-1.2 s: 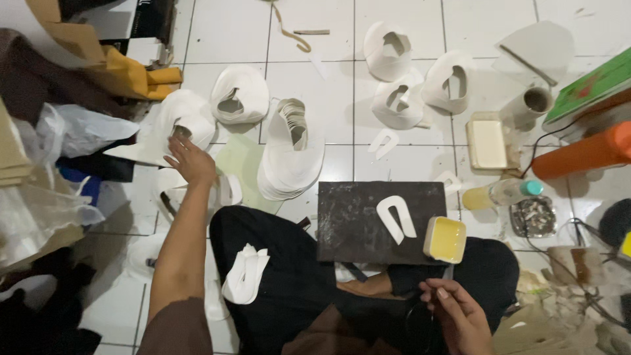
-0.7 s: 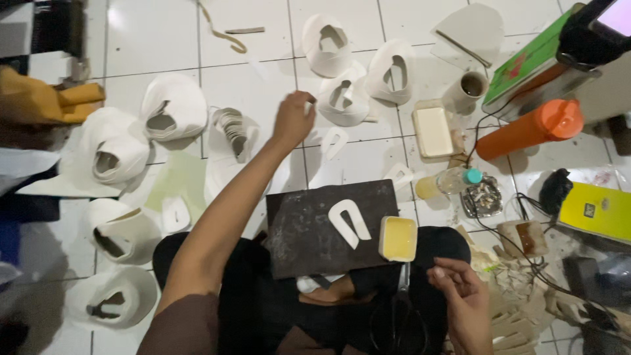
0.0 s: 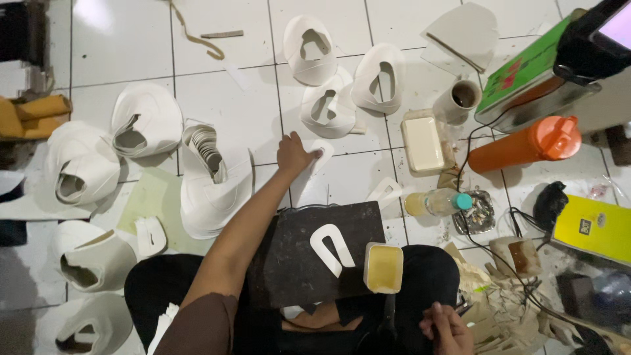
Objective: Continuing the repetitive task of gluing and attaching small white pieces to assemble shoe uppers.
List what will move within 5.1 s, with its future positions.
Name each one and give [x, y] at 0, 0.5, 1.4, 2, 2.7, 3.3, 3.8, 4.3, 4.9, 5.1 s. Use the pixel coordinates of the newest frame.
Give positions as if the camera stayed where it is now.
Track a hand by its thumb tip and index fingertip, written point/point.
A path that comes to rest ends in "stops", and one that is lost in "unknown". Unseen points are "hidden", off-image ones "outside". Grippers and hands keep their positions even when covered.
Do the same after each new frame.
small white U-shaped piece: [320, 155] [320, 146] [390, 240] [452, 323] outside outside outside outside outside outside
white shoe upper: [310, 49] [310, 49] [310, 49] [306, 45] [267, 277] [282, 272] [285, 314] outside outside outside
left hand: [322, 156]/[298, 145] [320, 159]/[315, 159] [318, 89]/[322, 77] [297, 57]/[304, 35] outside/[283, 348] [276, 270]/[244, 245] outside outside outside outside
right hand: [438, 310]/[427, 321] [457, 311]/[444, 320] [453, 318]/[439, 309] [456, 326]/[447, 321] outside/[393, 347] outside outside outside outside outside

